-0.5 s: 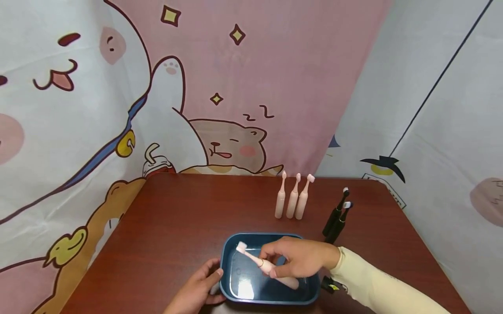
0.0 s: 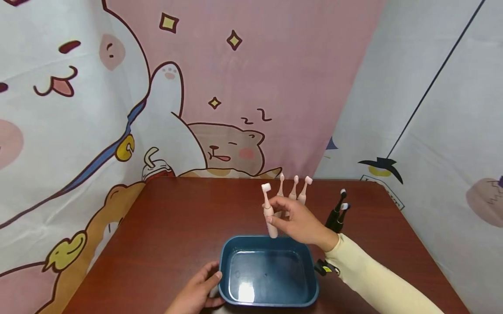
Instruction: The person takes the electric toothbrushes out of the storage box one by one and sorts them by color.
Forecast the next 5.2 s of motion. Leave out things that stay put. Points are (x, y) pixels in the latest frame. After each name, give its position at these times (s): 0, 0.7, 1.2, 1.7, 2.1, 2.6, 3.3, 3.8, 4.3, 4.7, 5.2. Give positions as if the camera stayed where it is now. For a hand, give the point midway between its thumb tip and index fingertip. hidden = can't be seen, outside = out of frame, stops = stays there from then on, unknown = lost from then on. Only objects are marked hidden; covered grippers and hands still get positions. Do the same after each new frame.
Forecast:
pink electric toothbrush: (269, 213) (266, 203) (264, 201) (262, 200) (263, 200) (257, 199) (235, 201) stops
right hand: (270, 216) (269, 205) (268, 201) (268, 200) (269, 200) (269, 199) (257, 197) (241, 190) (234, 190) (238, 197) (240, 201)

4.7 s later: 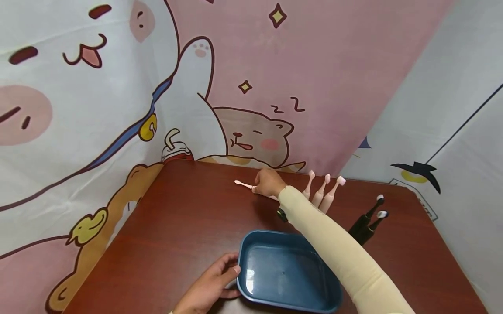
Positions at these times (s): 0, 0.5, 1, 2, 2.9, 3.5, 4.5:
pink electric toothbrush: (260, 191) (256, 191) (255, 198) (274, 191) (288, 191) (287, 192) hidden
right hand: (261, 190) (261, 194) (260, 199) (277, 188) (291, 189) (293, 190) unknown

